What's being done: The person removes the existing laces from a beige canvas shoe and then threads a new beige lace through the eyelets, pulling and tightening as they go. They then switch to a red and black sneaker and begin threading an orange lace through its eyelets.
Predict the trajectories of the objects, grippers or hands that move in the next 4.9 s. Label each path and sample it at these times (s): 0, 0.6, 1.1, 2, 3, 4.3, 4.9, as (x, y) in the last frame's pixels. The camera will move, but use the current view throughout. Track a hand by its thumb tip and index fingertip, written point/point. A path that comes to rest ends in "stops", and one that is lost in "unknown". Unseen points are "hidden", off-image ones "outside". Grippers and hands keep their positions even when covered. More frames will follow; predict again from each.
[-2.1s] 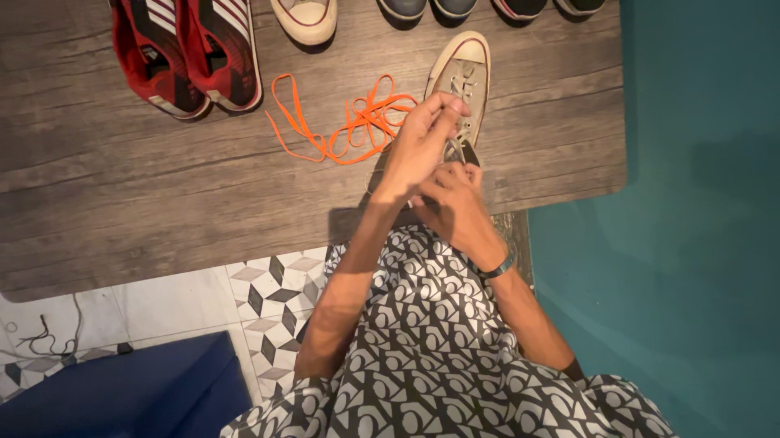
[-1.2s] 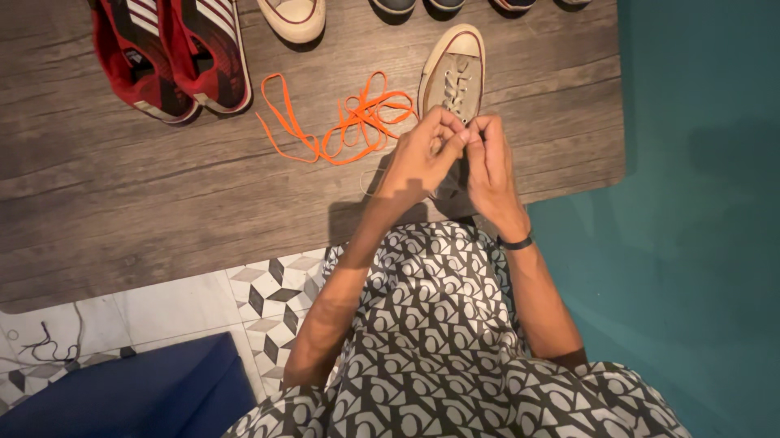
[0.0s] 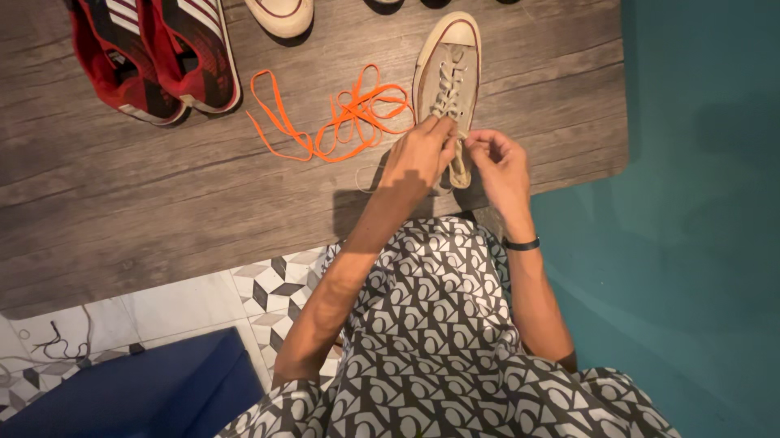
beige shoelace: (456, 127) (455, 127) (457, 126) (448, 132) (457, 111) (455, 119) (462, 105)
left hand: (455, 138)/(451, 131) (457, 142)/(453, 135) (456, 142)/(453, 135) (424, 143)/(412, 151) (454, 110)/(469, 118) (439, 124)/(438, 109) (465, 110)/(462, 106)
right hand: (473, 142)/(468, 138) (476, 141)/(467, 138) (472, 143)/(468, 140) (484, 136)/(486, 154) (481, 112)/(465, 112) (542, 101)/(533, 117) (479, 114)/(473, 111)

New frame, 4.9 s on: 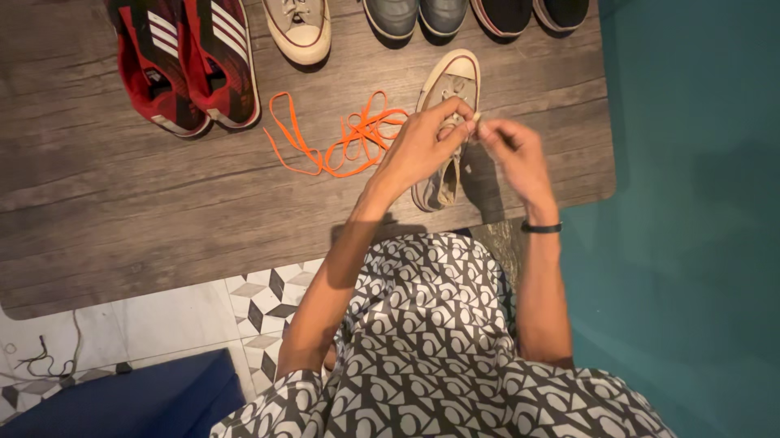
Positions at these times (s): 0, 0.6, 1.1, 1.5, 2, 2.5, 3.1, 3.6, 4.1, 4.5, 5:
beige canvas high-top shoe: (445, 129) (445, 129) (445, 129) (445, 129) (445, 129) (445, 129) (445, 129) (445, 129) (436, 135) (410, 142) (362, 137)
beige shoelace: (466, 124) (455, 132) (449, 132) (452, 130) (453, 141) (455, 148) (454, 130) outside stops
left hand: (468, 127)/(466, 124) (429, 124)/(434, 104) (445, 132)/(447, 132) (451, 125)/(450, 122) (450, 147)/(449, 147) (446, 153)/(456, 157) (443, 124)/(431, 120) (416, 142)/(405, 143) (430, 200)/(401, 153) (360, 124)/(344, 88) (317, 46)/(318, 24)
right hand: (480, 133)/(475, 131) (467, 137)/(464, 138) (454, 137)/(459, 131) (446, 145)/(455, 138) (453, 151)/(460, 143) (474, 132)/(484, 122) (476, 118)/(483, 126) (501, 100)/(500, 104) (466, 68)/(476, 57) (494, 138)/(501, 123) (416, 193)/(406, 176)

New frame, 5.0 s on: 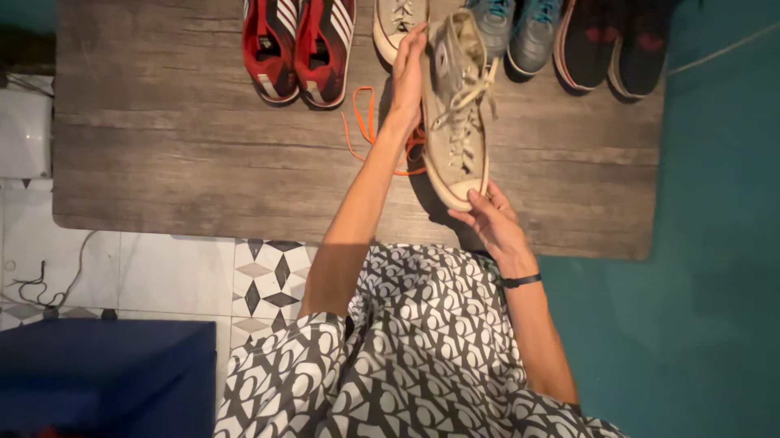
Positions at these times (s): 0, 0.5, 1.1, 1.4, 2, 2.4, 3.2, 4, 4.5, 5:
beige canvas high-top shoe: (457, 116) (446, 10) outside outside outside outside (444, 42) stops
beige canvas high-top shoe: (395, 27) outside outside outside outside outside (388, 36) stops
red and black sneaker: (325, 46) (325, 46) (325, 46) (325, 46) (325, 46) (325, 46) (307, 38) (561, 128) (561, 136) (575, 139)
orange shoelace: (412, 148) (412, 148) (412, 148) (412, 148) (412, 148) (412, 148) (412, 148) (412, 148) (465, 131) (499, 129)
left hand: (417, 45)/(421, 30) (396, 51)/(393, 60) (381, 26)/(383, 35) (373, 22)/(375, 33) (371, 25)/(377, 38) (368, 28)/(374, 39) (286, 101)/(284, 97) (492, 156)/(487, 142) (464, 129)/(461, 114) (512, 133)/(513, 121)
right hand: (474, 192)/(467, 176) (452, 96)/(447, 85) (443, 39)/(437, 34) (437, 32)/(434, 24) (433, 32)/(430, 38) (432, 39)/(430, 47) (307, 73)/(321, 80) (532, 163)/(526, 164) (535, 168)/(529, 180) (538, 152)/(514, 158)

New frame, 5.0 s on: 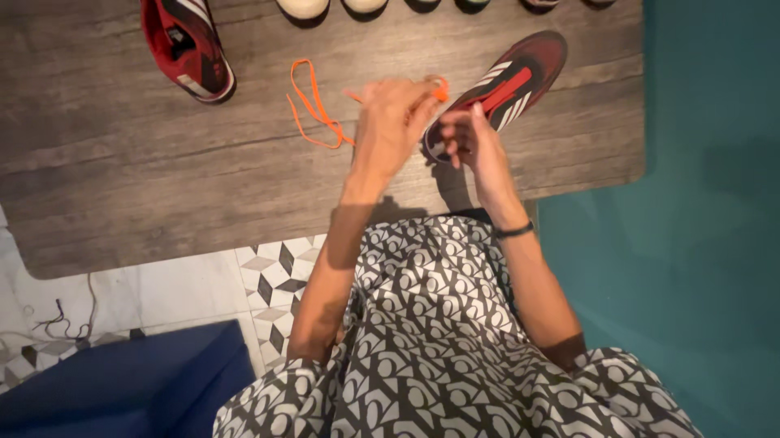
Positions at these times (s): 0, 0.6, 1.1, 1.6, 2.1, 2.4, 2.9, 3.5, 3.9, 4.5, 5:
red and black sneaker: (502, 92) (502, 92) (514, 93) (481, 106) (482, 115) (478, 121) (479, 125) (472, 122) (472, 117) (467, 125) (472, 131)
orange shoelace: (429, 92) (451, 82) (538, 171) (515, 176) (566, 149) (560, 156) (544, 166) (515, 187) (546, 152) stops
left hand: (433, 102)/(431, 87) (334, 105)/(343, 121) (490, 141)/(487, 111) (472, 152)/(466, 128) (480, 122)/(475, 94) (466, 124)/(468, 98) (474, 126)/(470, 99) (467, 116)/(468, 91) (469, 111)/(471, 65) (464, 118)/(468, 93) (452, 126)/(456, 109)
right hand: (474, 114)/(451, 124) (579, 49)/(558, 57) (619, 85)/(602, 92) (555, 109)/(569, 81) (518, 108)/(526, 101) (499, 118)/(503, 109) (487, 119)/(492, 109) (484, 113)/(486, 106) (481, 105)/(483, 99) (470, 119)/(496, 93) (465, 124)/(462, 107)

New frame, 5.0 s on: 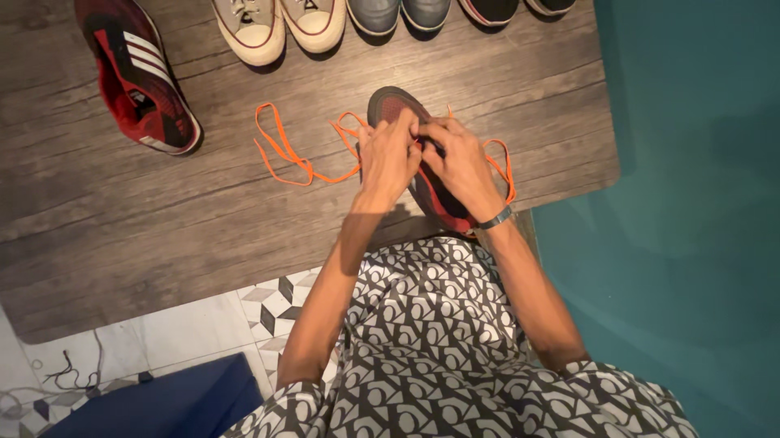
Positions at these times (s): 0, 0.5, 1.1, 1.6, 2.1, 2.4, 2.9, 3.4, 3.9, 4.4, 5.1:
red and black sneaker: (422, 161) (422, 157) (409, 156) (406, 153) (405, 152) (407, 153) (407, 153) (410, 155) (408, 155) (412, 159) (414, 159)
orange shoelace: (502, 168) (504, 168) (433, 146) (448, 142) (459, 134) (473, 136) (466, 143) (468, 148) (470, 143) (462, 142) (442, 141)
left hand: (414, 148)/(414, 132) (430, 138)/(424, 116) (427, 155)/(390, 111) (411, 150)/(401, 123) (401, 137)/(397, 131) (397, 136)/(396, 127) (400, 135)/(399, 126) (404, 133)/(401, 125) (399, 127)/(399, 123) (399, 122)/(398, 119) (392, 119)/(393, 116)
right hand: (424, 147)/(419, 130) (431, 129)/(430, 121) (412, 93)/(407, 82) (479, 102)/(485, 100) (407, 134)/(411, 131) (407, 139)/(412, 133) (408, 137)/(416, 133) (411, 134)/(417, 131) (413, 138)/(418, 130) (411, 142)/(416, 134) (428, 140)/(448, 129)

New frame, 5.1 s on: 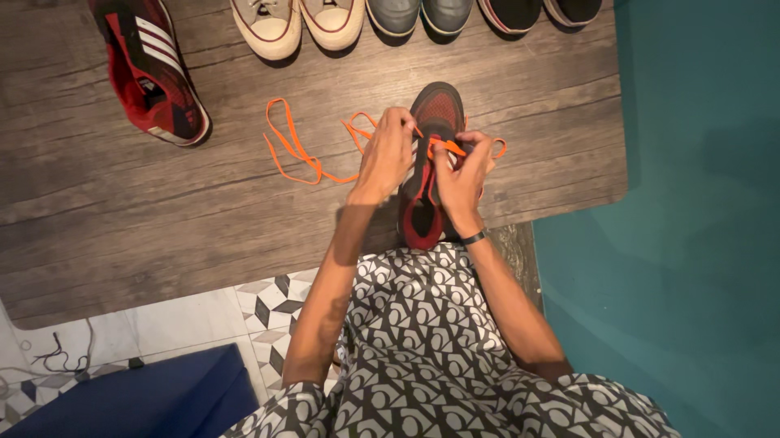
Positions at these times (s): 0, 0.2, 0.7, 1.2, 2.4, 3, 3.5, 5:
red and black sneaker: (429, 165) (426, 166) (426, 166) (426, 166) (416, 261) (417, 239) (419, 158) (435, 147)
orange shoelace: (456, 148) (444, 150) (449, 155) (436, 136) (458, 148) (466, 119) (437, 134) (423, 116)
left hand: (407, 124)/(407, 121) (397, 104)/(403, 108) (428, 107)/(425, 96) (434, 106)/(438, 98) (421, 234)/(424, 210) (416, 207)/(422, 209) (327, 102)/(301, 97) (421, 132)/(420, 126)
right hand: (441, 146)/(462, 137) (470, 125)/(476, 125) (468, 108)/(471, 110) (441, 112)/(439, 104) (497, 75)/(500, 68) (513, 28)/(514, 26) (567, 18)/(568, 22) (439, 133)/(436, 125)

